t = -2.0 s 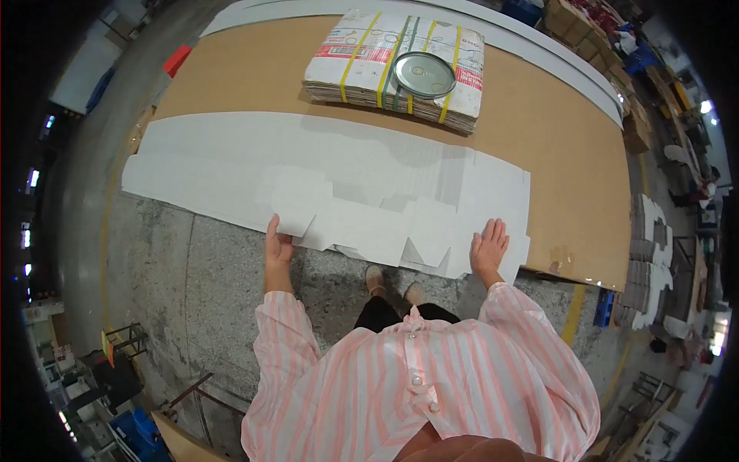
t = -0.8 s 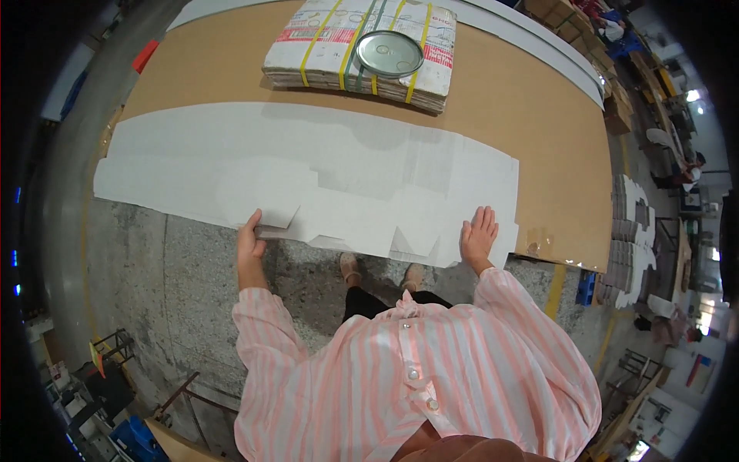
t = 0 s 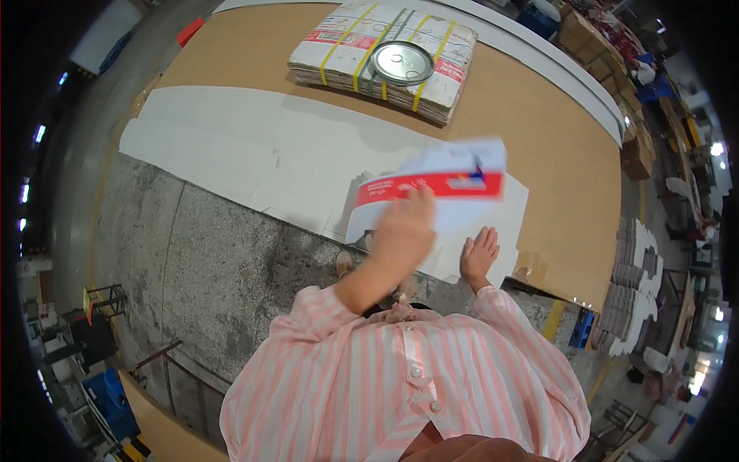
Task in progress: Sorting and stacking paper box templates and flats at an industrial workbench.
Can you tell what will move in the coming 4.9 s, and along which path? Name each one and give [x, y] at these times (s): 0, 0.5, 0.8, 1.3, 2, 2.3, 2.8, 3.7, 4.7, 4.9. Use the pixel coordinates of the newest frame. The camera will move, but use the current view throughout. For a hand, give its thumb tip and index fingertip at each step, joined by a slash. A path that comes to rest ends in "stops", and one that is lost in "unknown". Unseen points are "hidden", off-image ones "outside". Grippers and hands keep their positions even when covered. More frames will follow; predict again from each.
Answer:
stack of white box flats with red stripe: [427, 196] [340, 213] [350, 208] [465, 216] [355, 208] [348, 179] [484, 227] [488, 221] [382, 209] [384, 210]
left hand: [422, 221]/[419, 195] [274, 201]/[280, 189] [292, 201]/[290, 198] [455, 245]/[462, 218] [295, 196]/[290, 192] [328, 189]/[316, 183] [452, 250]/[460, 224] [436, 241]/[445, 217] [302, 202]/[295, 198] [302, 203]/[293, 199]

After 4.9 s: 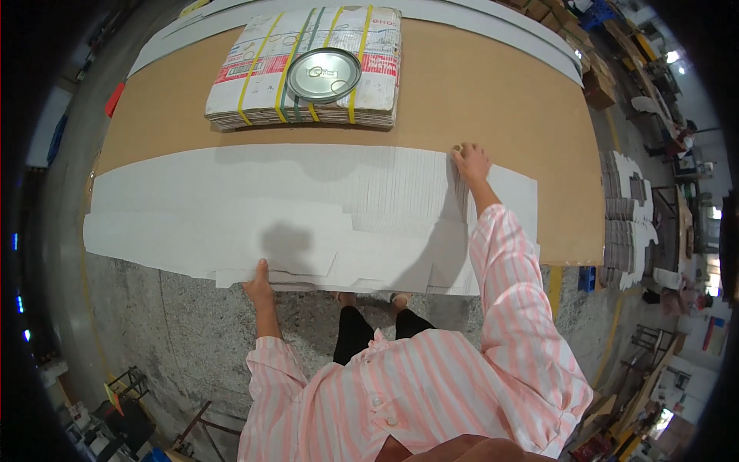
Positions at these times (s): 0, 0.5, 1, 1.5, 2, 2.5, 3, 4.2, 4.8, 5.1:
stack of white box flats with red stripe: [346, 240] [349, 241] [467, 241] [330, 237] [331, 224] [305, 224] [339, 238] [306, 247] [317, 240] [321, 240]
left hand: [264, 262]/[255, 259] [261, 261]/[256, 259] [403, 283]/[409, 255] [267, 259]/[260, 249] [309, 262]/[296, 245] [294, 266]/[290, 253] [262, 257]/[256, 256] [200, 254]/[207, 246] [199, 240]/[208, 236] [201, 240]/[207, 239]
right hand: [459, 152]/[465, 147] [474, 186]/[477, 181] unknown

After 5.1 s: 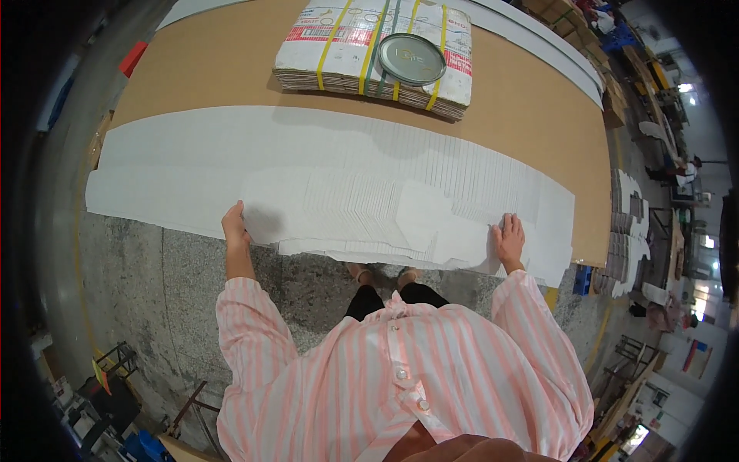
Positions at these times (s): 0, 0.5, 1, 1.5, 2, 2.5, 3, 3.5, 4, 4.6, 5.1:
stack of white box flats with red stripe: [379, 214] [362, 220] [364, 219] [394, 217] [386, 206] [373, 201] [370, 211] [382, 222] [403, 223] [394, 221] [373, 222]
left hand: [239, 201]/[246, 201] [227, 212]/[235, 209] [246, 203]/[236, 205] [245, 219]/[255, 215] [252, 218]/[254, 212] [256, 217]/[257, 210] [250, 215]/[258, 212] [278, 247]/[288, 228] [313, 232]/[313, 232] [310, 232]/[303, 231] [295, 230]/[303, 216]
right hand: [495, 228]/[508, 215] [488, 224]/[500, 211] [495, 226]/[507, 213] [375, 174]/[376, 163] [329, 176]/[328, 174] [306, 173]/[306, 168] [341, 170]/[345, 153] [512, 222]/[525, 217] [507, 226]/[522, 218] [508, 226]/[523, 218] [514, 224]/[527, 217]

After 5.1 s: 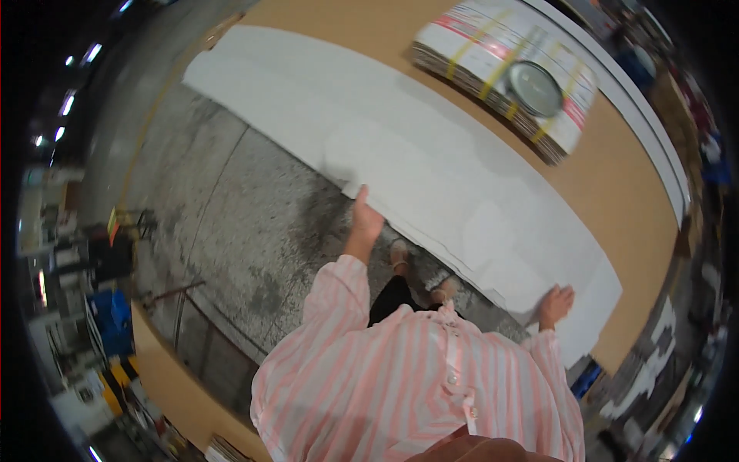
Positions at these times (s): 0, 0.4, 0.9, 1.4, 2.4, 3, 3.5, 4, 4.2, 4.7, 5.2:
stack of white box flats with red stripe: [436, 217] [432, 210] [439, 211] [449, 212] [445, 226] [457, 235] [483, 246] [588, 283] [573, 321] [492, 254] [493, 252]
left hand: [365, 186]/[378, 179] [354, 184]/[367, 178] [360, 180]/[369, 178] [354, 166]/[363, 165] [369, 159]/[365, 156] [384, 199]/[407, 194] [452, 238]/[442, 223] [554, 316]/[574, 300] [558, 334]/[574, 322] [444, 235]/[443, 231] [441, 233]/[437, 226]

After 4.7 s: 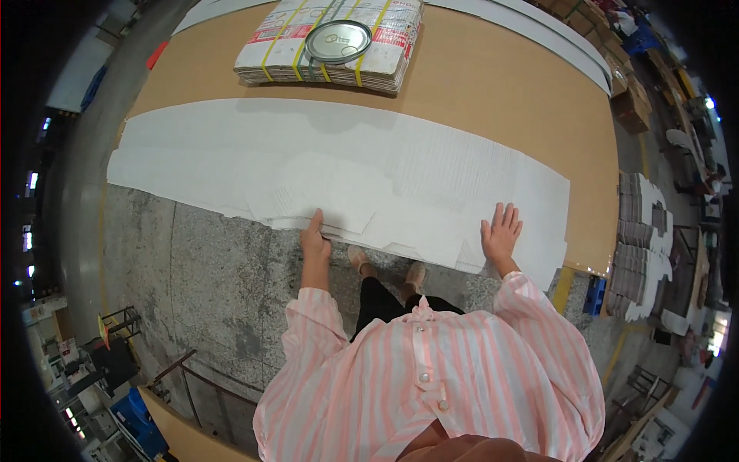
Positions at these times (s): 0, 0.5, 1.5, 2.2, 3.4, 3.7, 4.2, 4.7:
stack of white box flats with red stripe: [379, 208] [381, 205] [383, 204] [389, 207] [354, 201] [362, 202] [392, 206] [407, 194]
left hand: [317, 210]/[319, 207] [319, 210]/[316, 206] [321, 212]/[318, 209] [327, 211]/[317, 206] [299, 202]/[303, 196] [303, 203]/[304, 201] [318, 216]/[343, 202] [399, 217]/[390, 206]
right hand: [485, 224]/[502, 206] [489, 224]/[506, 208] [496, 227]/[514, 211] [498, 228]/[517, 214] unknown

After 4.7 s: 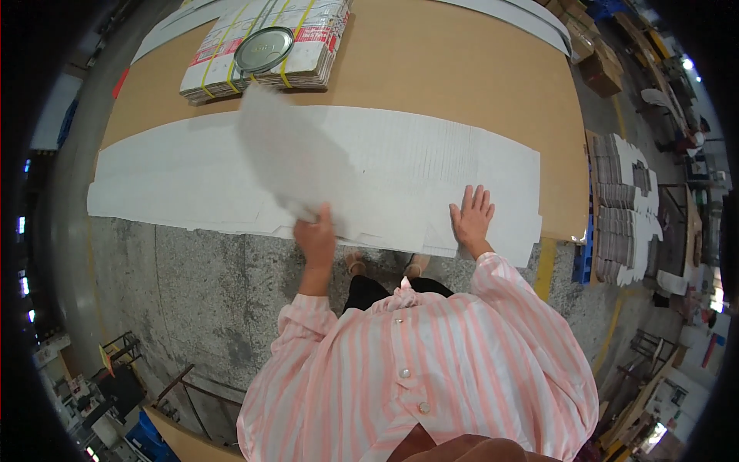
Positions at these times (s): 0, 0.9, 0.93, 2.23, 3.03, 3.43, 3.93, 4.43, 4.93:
stack of white box flats with red stripe: [341, 185] [357, 202] [359, 202] [356, 205] [340, 205] [335, 205] [346, 207] [363, 211] [369, 195]
left hand: [330, 209]/[321, 200] [306, 213]/[304, 208] [311, 212]/[306, 206] [309, 218]/[307, 215] [316, 214]/[311, 212] [281, 214]/[287, 205] [278, 214]/[286, 204] [290, 222]/[310, 207] [352, 217]/[348, 212]

